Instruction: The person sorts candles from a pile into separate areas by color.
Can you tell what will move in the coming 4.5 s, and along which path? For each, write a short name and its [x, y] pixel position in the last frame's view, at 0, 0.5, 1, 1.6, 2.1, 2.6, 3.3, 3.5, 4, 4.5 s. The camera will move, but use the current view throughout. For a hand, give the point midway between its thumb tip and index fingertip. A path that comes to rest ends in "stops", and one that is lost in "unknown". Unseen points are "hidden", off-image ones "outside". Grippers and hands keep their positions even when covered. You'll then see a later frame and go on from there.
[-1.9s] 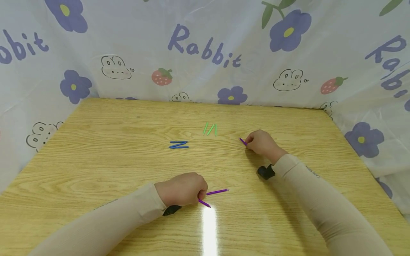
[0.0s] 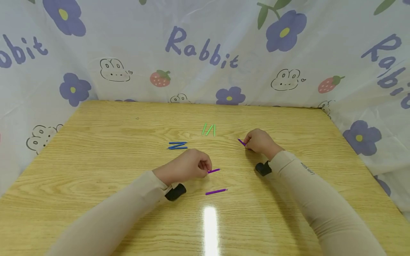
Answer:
purple candle: [211, 171] [218, 156] [227, 147] [233, 141] [234, 142] [236, 143] [238, 144] stops
left hand: [202, 172] [210, 159] [220, 148] [227, 143] [228, 143] [231, 143] stops

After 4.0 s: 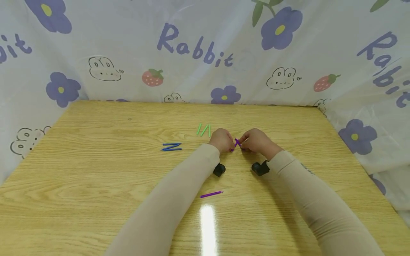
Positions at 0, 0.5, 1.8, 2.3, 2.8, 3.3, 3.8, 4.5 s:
left hand: [227, 145] [226, 146] [225, 146] [219, 146] [214, 167] [209, 184] [206, 191] [203, 193]

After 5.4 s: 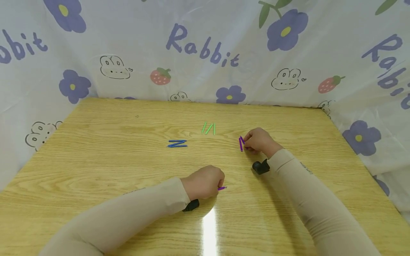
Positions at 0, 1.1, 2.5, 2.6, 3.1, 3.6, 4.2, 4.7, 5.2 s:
purple candle: [218, 189] [221, 185] [225, 146] [226, 145] [230, 141] [233, 142] [236, 143] stops
left hand: [210, 189] [211, 184] [220, 145] [221, 144] [225, 139] [228, 141] [231, 141] stops

